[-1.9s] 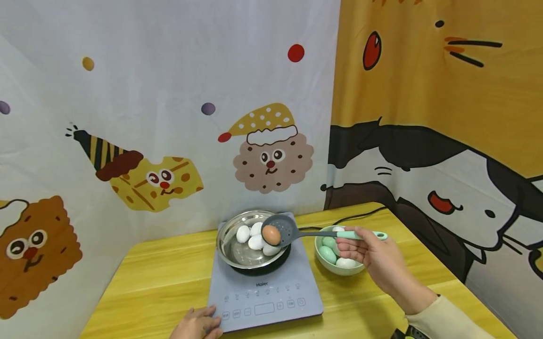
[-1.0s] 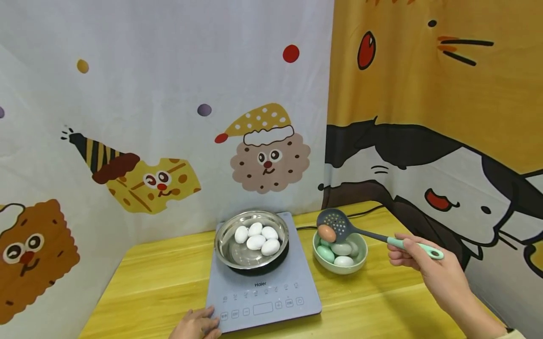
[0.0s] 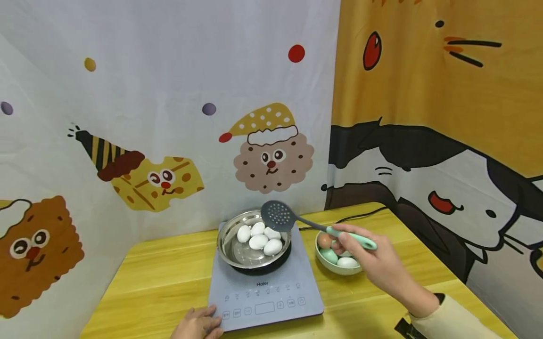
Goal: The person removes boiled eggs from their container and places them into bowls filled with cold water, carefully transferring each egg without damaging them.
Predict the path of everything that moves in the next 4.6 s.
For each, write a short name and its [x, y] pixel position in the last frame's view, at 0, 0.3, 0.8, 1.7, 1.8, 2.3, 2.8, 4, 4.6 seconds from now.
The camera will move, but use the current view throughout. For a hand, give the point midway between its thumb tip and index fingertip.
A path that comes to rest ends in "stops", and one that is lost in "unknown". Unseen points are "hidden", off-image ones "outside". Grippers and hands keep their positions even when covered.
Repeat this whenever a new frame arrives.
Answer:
gray slotted spoon with mint handle: [308, 222] [291, 234] [277, 239] [277, 252] [279, 248] [290, 239] [331, 229] [364, 221] [300, 234]
white egg: [258, 242] [258, 242] [253, 245] [246, 258] [244, 257] [247, 244] [288, 229] [357, 241] [357, 241]
right hand: [340, 234] [308, 245] [291, 253] [297, 258] [301, 250] [324, 230] [370, 219] [397, 230] [319, 246]

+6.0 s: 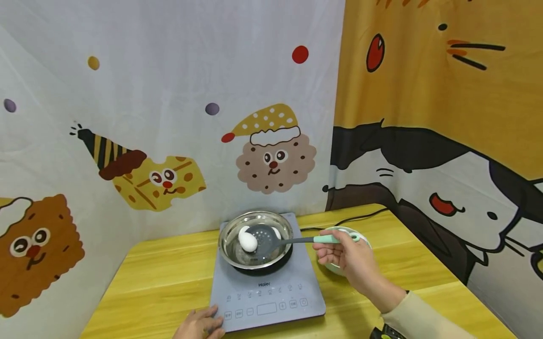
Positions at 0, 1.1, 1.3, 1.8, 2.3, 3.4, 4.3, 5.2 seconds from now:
gray slotted spoon with mint handle: [294, 241] [392, 238] [390, 237] [391, 231] [333, 222] [290, 247] [284, 248] [300, 235]
white egg: [248, 241] [345, 231] [343, 229] [337, 256] stops
white egg: [274, 234] [274, 234] [274, 234] [274, 234] [274, 234] [270, 253] [252, 259] [258, 240]
right hand: [327, 232] [431, 239] [427, 242] [421, 241] [361, 234] [308, 258] [312, 250] [336, 230]

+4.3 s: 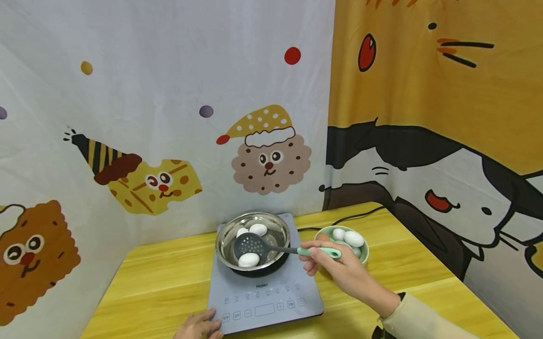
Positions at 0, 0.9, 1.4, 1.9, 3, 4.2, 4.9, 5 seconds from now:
gray slotted spoon with mint handle: [280, 249] [296, 236] [380, 236] [359, 218] [277, 250] [389, 231] [384, 237] [382, 235]
white egg: [249, 260] [254, 241] [339, 234] [356, 254] stops
white egg: [258, 230] [258, 230] [258, 230] [258, 230] [246, 260] [335, 222] [339, 231] [330, 227]
right hand: [308, 250] [332, 229] [412, 238] [383, 237] [306, 257] [434, 231] [413, 245] [407, 245]

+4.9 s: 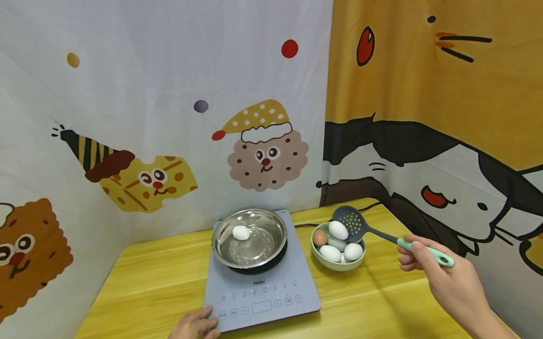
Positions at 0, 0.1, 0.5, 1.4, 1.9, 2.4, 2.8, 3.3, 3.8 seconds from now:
gray slotted spoon with mint handle: [382, 234] [379, 232] [336, 211] [262, 244] [265, 252] [285, 234] [351, 218] [382, 227] [391, 221]
white egg: [242, 233] [242, 233] [242, 233] [232, 251] [236, 257] [237, 238] [308, 218] [339, 223] [331, 234]
right hand: [410, 242] [404, 242] [362, 222] [279, 251] [289, 259] [317, 226] [387, 213] [408, 231] [419, 227]

